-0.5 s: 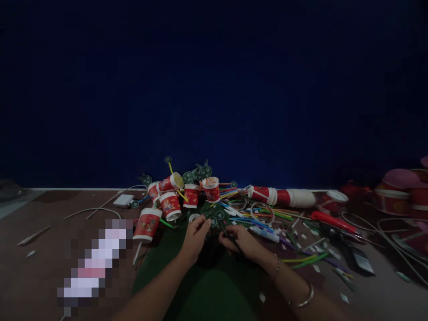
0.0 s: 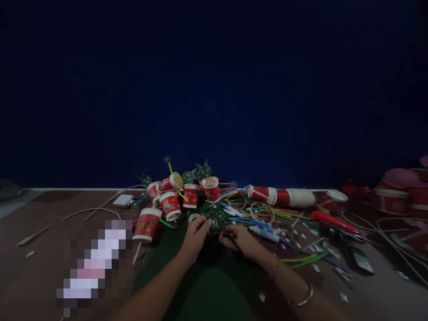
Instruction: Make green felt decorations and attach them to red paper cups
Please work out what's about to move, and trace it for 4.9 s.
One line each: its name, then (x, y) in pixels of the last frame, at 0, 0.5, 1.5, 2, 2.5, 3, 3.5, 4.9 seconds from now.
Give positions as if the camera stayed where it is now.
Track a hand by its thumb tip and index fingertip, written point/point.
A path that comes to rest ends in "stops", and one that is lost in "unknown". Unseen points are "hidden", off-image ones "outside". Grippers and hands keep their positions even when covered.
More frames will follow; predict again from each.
left hand: (214, 220)/(208, 231) (214, 221)/(210, 231) (209, 218)/(206, 226) (215, 222)/(211, 231) (215, 222)/(212, 230) (215, 223)/(214, 227) (216, 223)/(217, 224) (213, 221)/(209, 222)

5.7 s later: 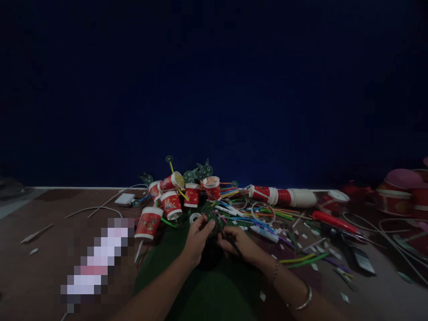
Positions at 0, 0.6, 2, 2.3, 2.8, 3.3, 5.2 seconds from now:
black scissors: (224, 234) (223, 234) (224, 234) (224, 234) (224, 239) (224, 244) (224, 244)
green patterned felt piece: (211, 216) (211, 216) (210, 216) (210, 217) (207, 224) (200, 222) hidden
right hand: (216, 243)/(223, 245) (217, 243)/(221, 244) (217, 242)/(222, 245) (217, 243)/(223, 245) (229, 247)/(222, 233) (230, 215)/(229, 217) (204, 233)/(193, 225)

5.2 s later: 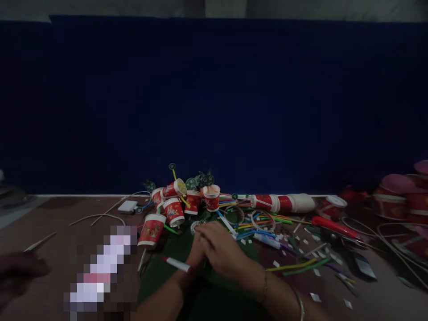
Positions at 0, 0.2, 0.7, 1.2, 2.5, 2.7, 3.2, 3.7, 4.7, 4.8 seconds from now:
black scissors: (227, 250) (227, 250) (227, 250) (227, 250) (223, 241) (221, 241) (225, 240) stops
green patterned felt piece: hidden (205, 227) (205, 228) (202, 227) (208, 220) (209, 221) (212, 225) (213, 226) stops
right hand: (208, 239)/(197, 231) (225, 236)/(221, 236) (235, 231)/(235, 231) (252, 221)/(256, 227) (219, 248)/(218, 237) (220, 250)/(218, 241) (221, 245)/(221, 242) stops

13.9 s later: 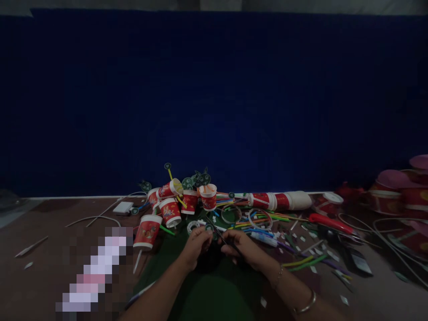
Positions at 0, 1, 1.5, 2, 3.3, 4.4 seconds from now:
black scissors: (223, 239) (223, 239) (223, 239) (223, 240) (240, 217) (240, 219)
left hand: (213, 229)/(208, 242) (211, 225)/(209, 240) (212, 226)/(210, 240) (212, 227)/(209, 238) (214, 224)/(214, 224) (230, 265)/(226, 245)
right hand: (220, 251)/(221, 245) (220, 250)/(221, 245) (220, 251)/(221, 245) (220, 250)/(221, 246) (232, 221)/(234, 219) (232, 224)/(234, 219)

